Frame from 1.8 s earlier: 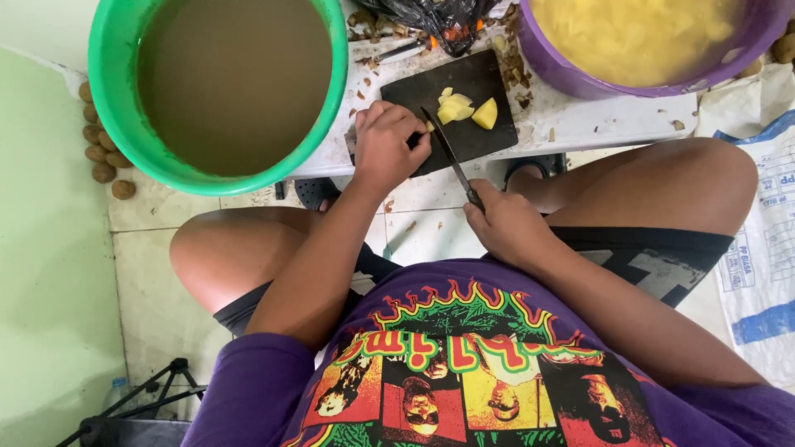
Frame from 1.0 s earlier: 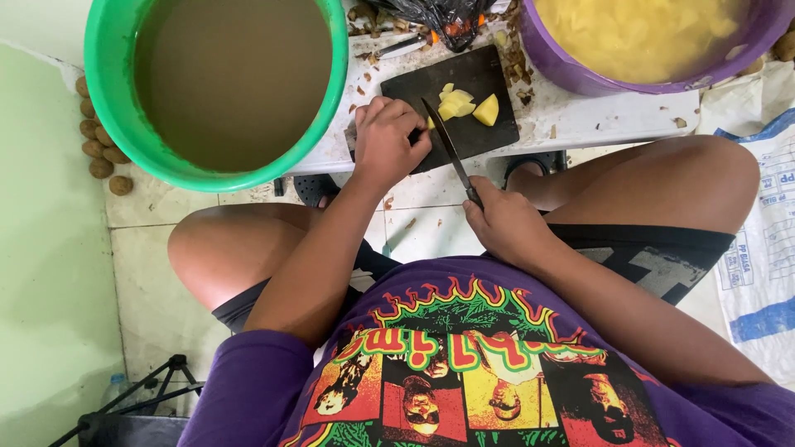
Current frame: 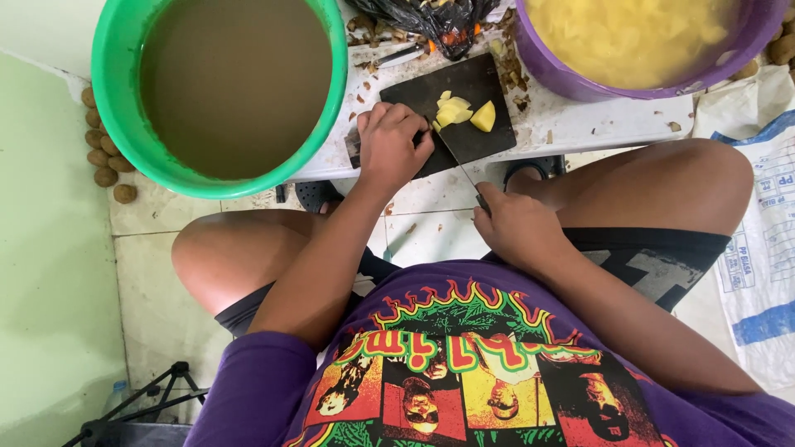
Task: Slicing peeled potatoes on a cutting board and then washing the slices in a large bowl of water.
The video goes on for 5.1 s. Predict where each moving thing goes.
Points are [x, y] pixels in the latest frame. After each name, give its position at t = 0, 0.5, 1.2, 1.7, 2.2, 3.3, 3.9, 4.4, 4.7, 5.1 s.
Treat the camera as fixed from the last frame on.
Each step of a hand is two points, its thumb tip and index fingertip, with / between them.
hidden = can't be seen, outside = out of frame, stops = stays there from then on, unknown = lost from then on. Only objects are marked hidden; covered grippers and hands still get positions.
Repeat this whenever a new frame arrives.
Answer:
black-handled kitchen knife: [462, 170] [472, 162] [455, 166] [474, 149] [479, 143] [469, 162] [458, 160] [453, 167] stops
peeled potato wedge: [484, 117] [484, 117] [484, 117] [484, 117] [484, 117] [396, 123] [414, 131] stops
left hand: [423, 132]/[423, 131] [431, 127]/[430, 120] [419, 130]/[417, 129] [434, 134]/[431, 123] [439, 138]/[437, 116] [405, 137]/[399, 106] [414, 143]/[421, 114] [417, 138]/[414, 127] stops
right hand: [478, 209]/[482, 192] [484, 203]/[488, 181] [472, 206]/[477, 186] [486, 191]/[492, 169] [489, 187]/[494, 167] [482, 208]/[484, 181] [474, 201]/[478, 181] [470, 206]/[471, 187] stops

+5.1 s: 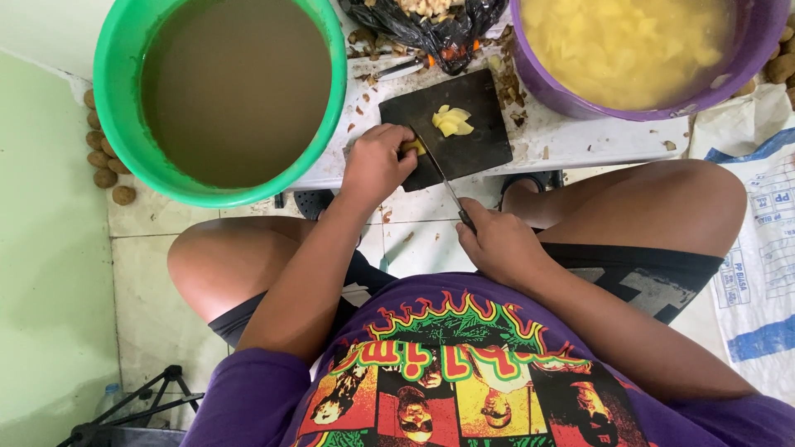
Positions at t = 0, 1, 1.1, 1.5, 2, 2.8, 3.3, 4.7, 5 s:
black-handled kitchen knife: [445, 181] [463, 175] [462, 175] [448, 184] stops
right hand: [460, 224]/[461, 204] [477, 219]/[482, 202] [477, 221]/[480, 203] [468, 227]/[468, 207] [467, 227]/[467, 208] [465, 229]/[467, 212] stops

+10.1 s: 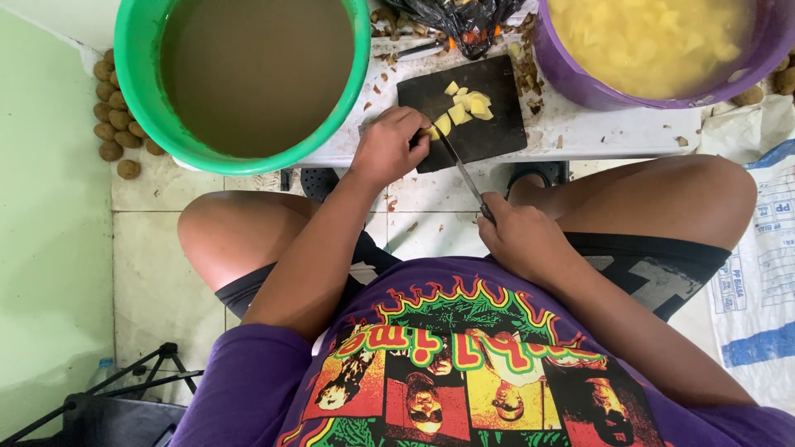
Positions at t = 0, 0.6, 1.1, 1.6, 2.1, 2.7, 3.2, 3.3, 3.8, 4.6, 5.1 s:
black-handled kitchen knife: [463, 171] [461, 169] [460, 171] [473, 183] [473, 172] [462, 175] [459, 173] [455, 170] [456, 169] [473, 185] [465, 175]
right hand: [482, 221]/[484, 203] [482, 218]/[484, 203] [477, 217]/[481, 205] [497, 236]/[500, 218] [490, 225]/[488, 184] [486, 231]/[472, 183] [481, 231]/[468, 184] [477, 223]/[463, 177] [476, 224]/[463, 179] [501, 248]/[485, 200] [489, 236]/[476, 185]

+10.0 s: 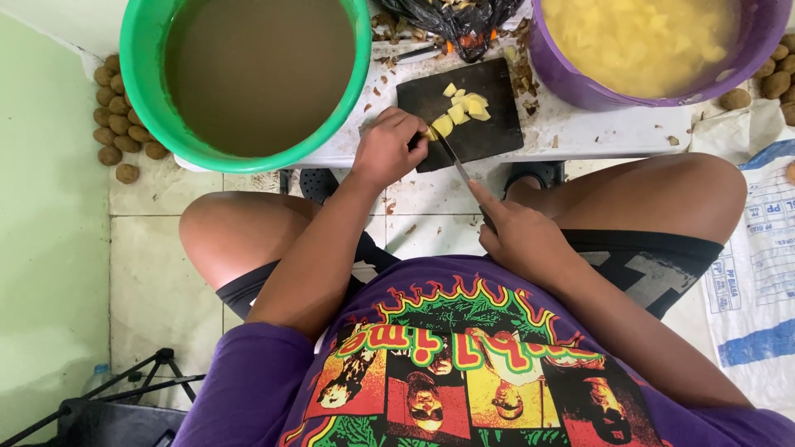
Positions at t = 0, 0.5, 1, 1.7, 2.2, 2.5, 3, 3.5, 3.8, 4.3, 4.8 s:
right hand: [484, 230]/[473, 185] [482, 229]/[470, 183] [481, 229]/[466, 183] [492, 238]/[478, 193] [495, 239]/[482, 193] [484, 228]/[473, 182] [483, 230]/[471, 185] [483, 228]/[472, 182] [482, 228]/[470, 181] [481, 231]/[467, 186] [498, 241]/[483, 196]

